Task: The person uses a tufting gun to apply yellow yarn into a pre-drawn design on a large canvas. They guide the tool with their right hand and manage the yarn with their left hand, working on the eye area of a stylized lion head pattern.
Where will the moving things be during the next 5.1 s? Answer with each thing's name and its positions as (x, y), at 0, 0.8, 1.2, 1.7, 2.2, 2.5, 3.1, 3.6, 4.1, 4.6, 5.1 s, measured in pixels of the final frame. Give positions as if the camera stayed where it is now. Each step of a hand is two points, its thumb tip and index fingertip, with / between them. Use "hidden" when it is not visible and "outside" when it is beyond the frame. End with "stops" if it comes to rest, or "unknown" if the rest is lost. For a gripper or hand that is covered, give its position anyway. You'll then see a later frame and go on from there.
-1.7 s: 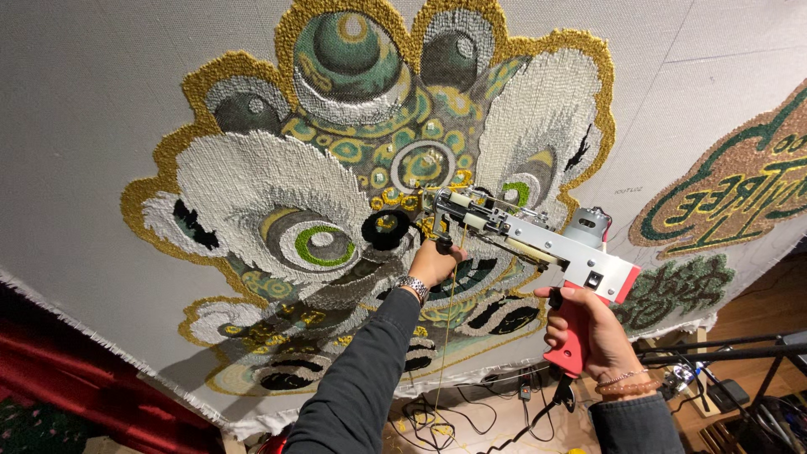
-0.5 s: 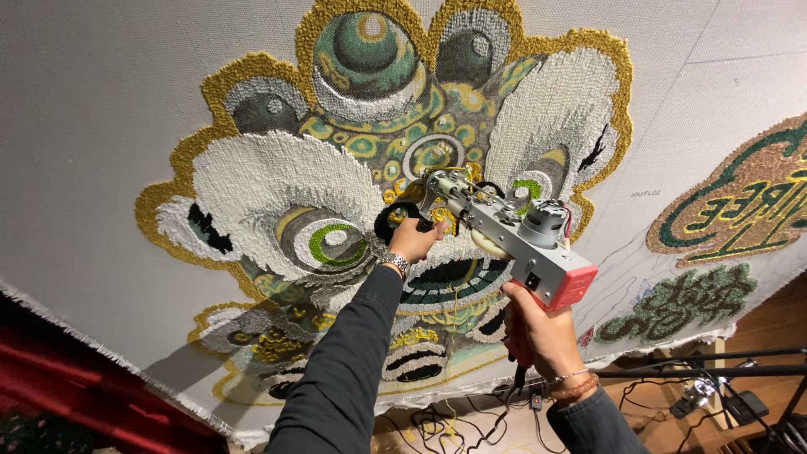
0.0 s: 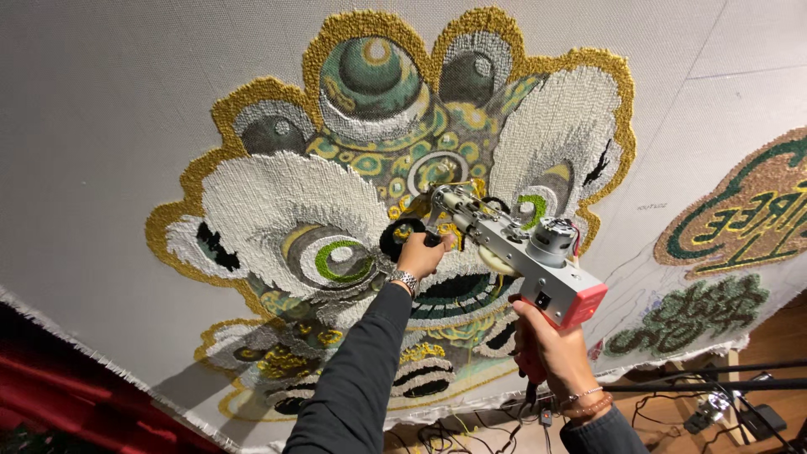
tufting gun with red handle: (525, 259) (588, 279) (588, 292) (596, 291) (608, 282) (608, 270) (603, 263) stops
yellow yarn strand: (448, 334) (476, 353) (490, 360) (492, 362) (498, 344) (498, 334) (498, 330) (509, 336) stops
left hand: (452, 238)/(444, 252) (501, 261)/(502, 263) (507, 279)/(500, 284) (504, 285)/(503, 289) (510, 274)/(508, 279) (508, 270)/(500, 272) (510, 266)/(504, 272) (512, 266)/(501, 271) (513, 265)/(505, 272) (512, 266)/(500, 273) (511, 265)/(498, 273)
right hand: (519, 305)/(525, 317) (618, 337)/(581, 331) (618, 353)/(586, 348) (629, 358)/(595, 351) (639, 346)/(603, 339) (640, 335)/(605, 328) (635, 325)/(597, 320) stops

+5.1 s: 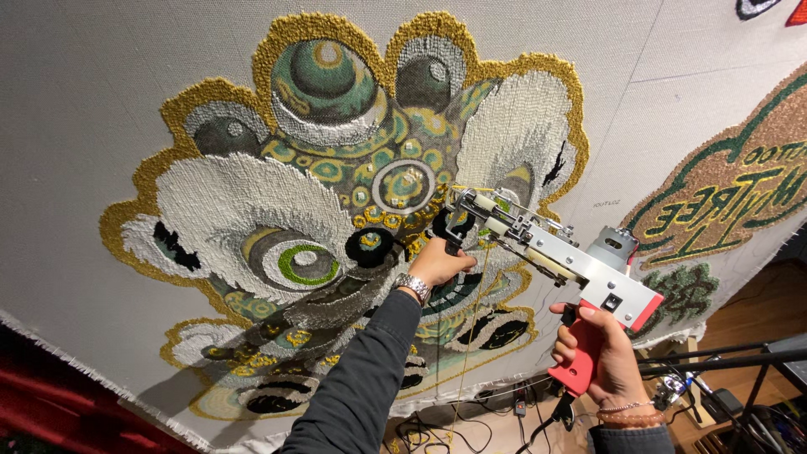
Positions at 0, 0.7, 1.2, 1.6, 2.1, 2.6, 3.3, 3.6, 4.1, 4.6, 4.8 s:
tufting gun with red handle: (560, 255) (550, 242) (531, 225) (534, 214) (534, 217) (527, 218) (527, 219) stops
yellow yarn strand: (472, 330) (469, 324) (455, 311) (441, 305) (442, 302) (446, 301) hidden hidden hidden hidden hidden
left hand: (474, 260)/(461, 268) (462, 240)/(450, 248) (452, 227)/(442, 240) (447, 220)/(445, 225) (448, 219)/(442, 217) (441, 221)/(427, 210) (440, 220)/(428, 212) (437, 219)/(425, 212) (430, 218)/(416, 210) (421, 210)/(411, 210) (420, 209)/(410, 208)
right hand: (588, 310)/(553, 309) (561, 293)/(544, 294) (548, 278)/(562, 245) (582, 252)/(584, 216) (582, 261)/(585, 223) (566, 265)/(572, 242) (542, 279)/(546, 250) (533, 280)/(530, 279) (513, 281)/(501, 279) (510, 279)/(503, 272) (515, 277)/(506, 272)

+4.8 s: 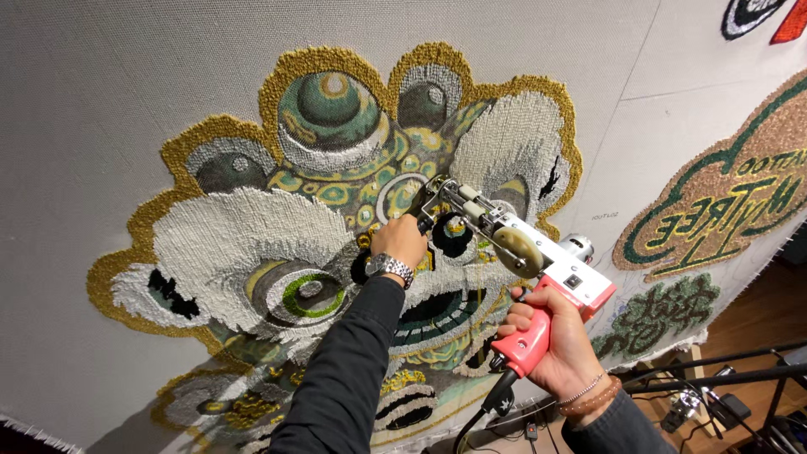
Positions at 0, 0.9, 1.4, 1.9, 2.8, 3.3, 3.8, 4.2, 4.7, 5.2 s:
tufting gun with red handle: (530, 245) (592, 277) (578, 282) (573, 281) (567, 273) (531, 252) (529, 251) (524, 252) (521, 249) (515, 253)
yellow yarn strand: hidden (487, 344) (485, 357) (473, 359) (473, 355) (471, 341) hidden hidden hidden hidden
left hand: (423, 235)/(412, 235) (506, 275)/(507, 278) (486, 288)/(490, 292) (483, 289)/(482, 297) (482, 279)/(476, 285) (441, 245)/(422, 243) (435, 240)/(424, 240) (441, 238)/(429, 238) (444, 238)/(432, 240) (439, 241)/(430, 231)
right hand: (527, 297)/(517, 292) (622, 355)/(586, 336) (602, 358)/(568, 341) (596, 356)/(564, 340) (580, 342)/(552, 327) (522, 309)/(506, 298) (523, 310)/(513, 305) (526, 312)/(517, 308) (538, 312)/(541, 291) (561, 313)/(560, 287)

